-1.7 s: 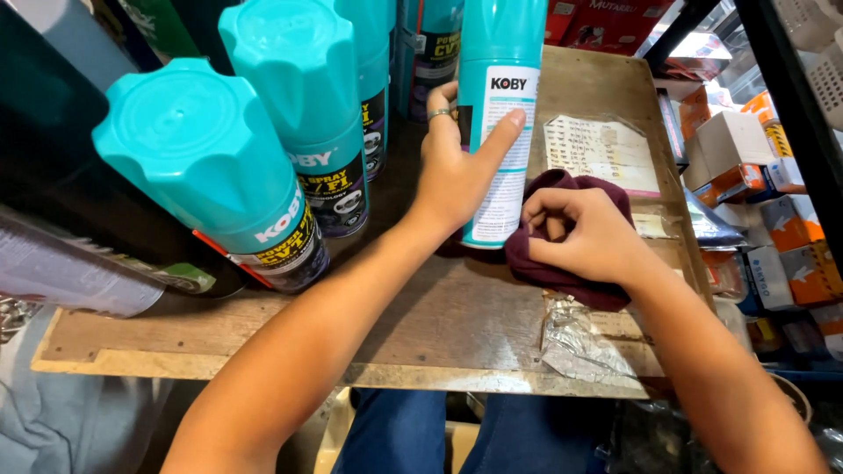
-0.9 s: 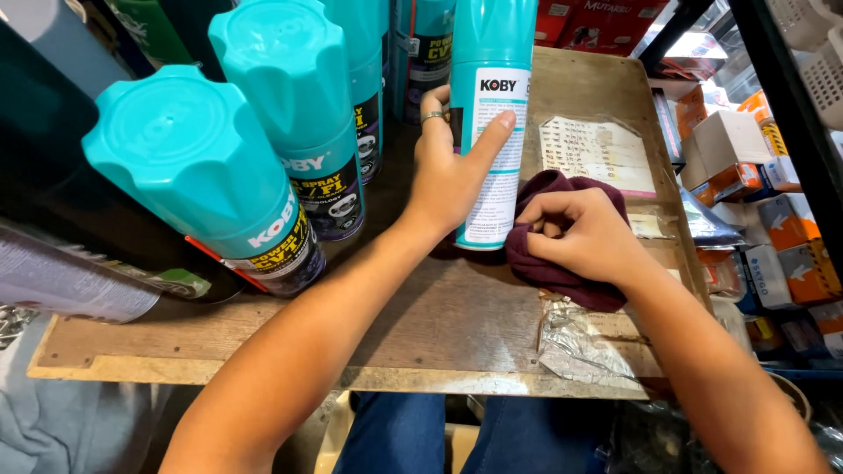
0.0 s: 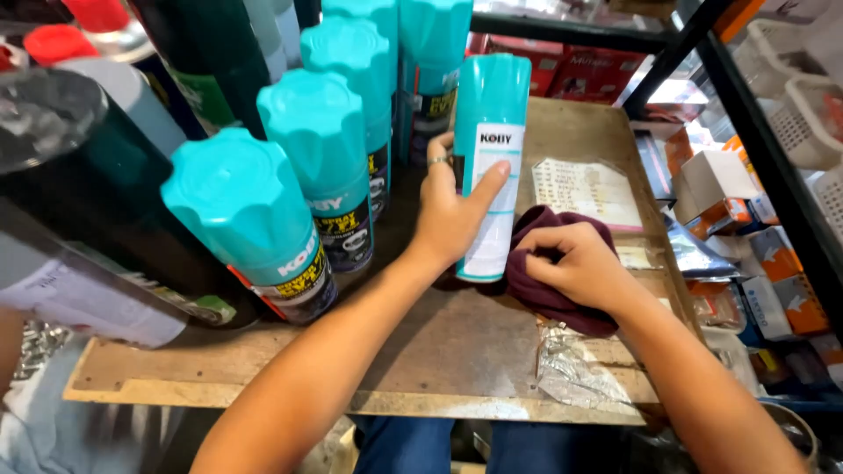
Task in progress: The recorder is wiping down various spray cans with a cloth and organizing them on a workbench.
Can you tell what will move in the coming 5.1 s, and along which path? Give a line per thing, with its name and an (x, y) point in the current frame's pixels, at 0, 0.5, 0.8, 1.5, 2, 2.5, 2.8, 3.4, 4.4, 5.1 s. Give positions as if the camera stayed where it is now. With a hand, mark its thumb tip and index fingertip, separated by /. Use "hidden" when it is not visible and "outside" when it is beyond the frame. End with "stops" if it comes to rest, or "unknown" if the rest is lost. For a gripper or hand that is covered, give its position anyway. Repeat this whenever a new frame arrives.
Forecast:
teal KOBY spray can: (490, 167) (491, 176) (483, 176) (500, 188) (520, 182) (520, 180) (518, 180) (531, 179) (523, 181) (524, 186)
maroon cloth: (561, 263) (562, 269) (562, 260) (548, 249) (591, 277) (586, 271) (589, 266) (597, 260) (585, 264) (597, 273)
left hand: (510, 170)/(466, 139) (512, 173)/(466, 140) (504, 173)/(460, 144) (504, 199)/(462, 164) (528, 189)/(479, 158) (544, 181)/(491, 148) (544, 180)/(492, 145) (553, 179)/(503, 147) (540, 178)/(494, 150) (547, 179)/(495, 155)
right hand: (525, 264)/(519, 266) (515, 278)/(513, 267) (519, 268)/(515, 261) (539, 262)/(537, 249) (556, 281)/(551, 270) (539, 284)/(541, 280) (538, 277)/(543, 276) (534, 282)/(553, 279) (552, 285)/(556, 281) (536, 284)/(563, 293)

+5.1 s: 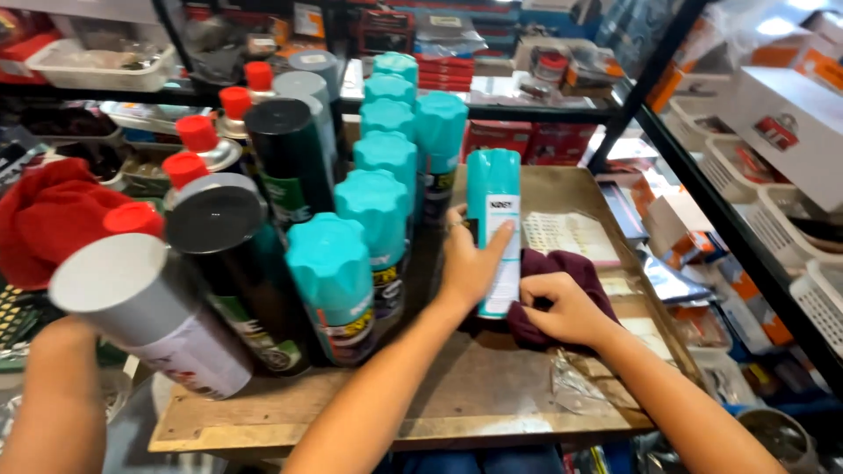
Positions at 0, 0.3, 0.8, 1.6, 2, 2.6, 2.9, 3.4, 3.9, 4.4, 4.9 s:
right hand: (514, 308)/(536, 314) (513, 306)/(538, 315) (511, 299)/(535, 314) (506, 315)/(527, 319) (519, 286)/(535, 299) (516, 304)/(522, 301) (511, 318)/(529, 314) (513, 313)/(535, 317) (521, 287)/(540, 301) (516, 315)/(542, 315) (517, 320)/(535, 313)

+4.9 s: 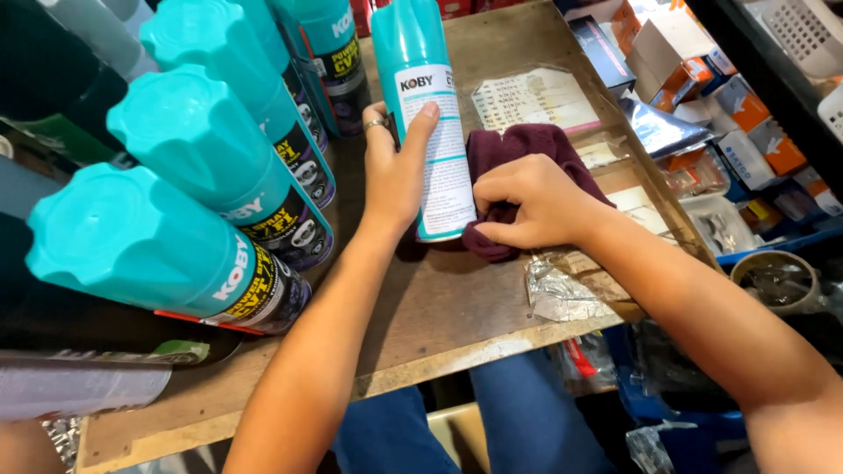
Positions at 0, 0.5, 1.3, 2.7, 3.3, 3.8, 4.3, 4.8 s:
teal KOBY spray can: (424, 118) (428, 120) (434, 121) (449, 128) (431, 125) (437, 127) (453, 136) (437, 130)
left hand: (436, 105)/(409, 108) (442, 106)/(409, 105) (450, 108)/(410, 103) (467, 124)/(420, 101) (451, 115)/(411, 104) (453, 119)/(413, 106) (476, 136)/(426, 106) (461, 123)/(418, 106)
right hand: (472, 233)/(493, 220) (472, 228)/(494, 220) (483, 195)/(489, 213) (460, 237)/(495, 227) (454, 221)/(491, 227) (447, 245)/(490, 237) (490, 169)/(508, 190) (516, 143)/(504, 126)

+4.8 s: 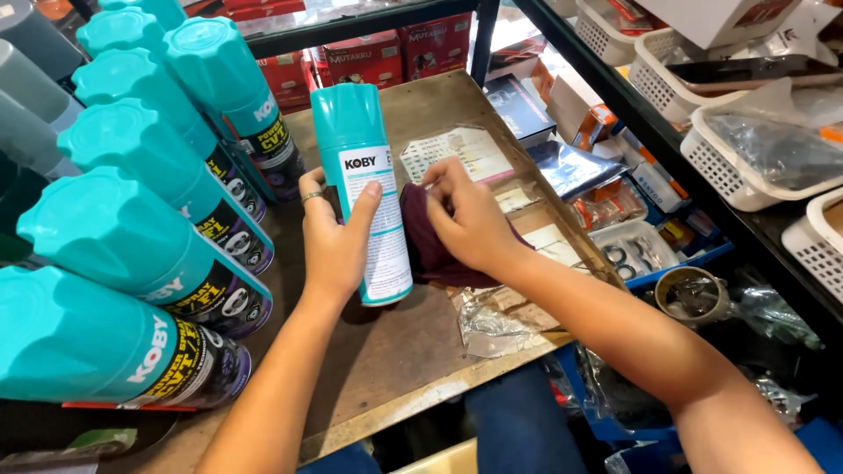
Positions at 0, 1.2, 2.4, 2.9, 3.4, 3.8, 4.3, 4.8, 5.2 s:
teal KOBY spray can: (361, 194) (368, 214) (373, 210) (370, 209) (367, 215) (362, 214) stops
white cardboard box with red logo: (722, 17) outside outside outside (698, 17) (689, 28) (675, 37) stops
left hand: (380, 187)/(342, 173) (366, 202)/(352, 192) (377, 201)/(356, 190) (364, 197)/(353, 193) (354, 193)/(356, 200) (346, 196)/(353, 197) (349, 187)/(350, 200) (352, 184)/(351, 200) (345, 194)/(353, 196)
right hand: (434, 199)/(422, 185) outside/(814, 8) outside/(726, 0) outside outside (711, 7)/(694, 6) (690, 8)/(685, 9) (694, 8)/(696, 14) (691, 13)/(695, 16)

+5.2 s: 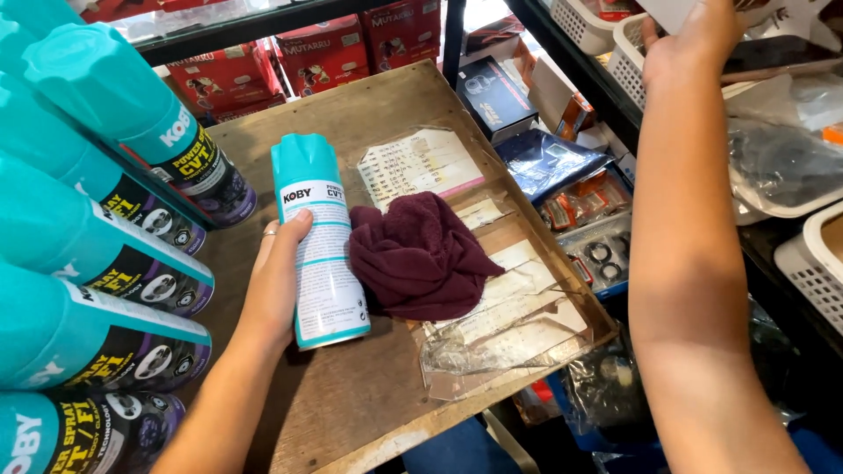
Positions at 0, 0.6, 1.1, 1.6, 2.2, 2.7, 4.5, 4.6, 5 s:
maroon cloth: (420, 257) (420, 257) (420, 257) (420, 257) (420, 257) (420, 257) (479, 259) (476, 250) (434, 308)
white cardboard box with red logo: (692, 11) outside outside outside outside outside hidden hidden hidden
left hand: (298, 220)/(312, 217) (299, 216)/(311, 214) (306, 215)/(314, 215) (305, 216)/(312, 216) (309, 217)/(312, 216) (309, 211)/(315, 220) (287, 221)/(335, 238) (301, 219)/(315, 197) (249, 221)/(304, 216)
right hand: outside outside outside outside outside (439, 128)/(426, 88) (485, 181)/(468, 152) (465, 179)/(444, 154) (378, 292)/(372, 252)

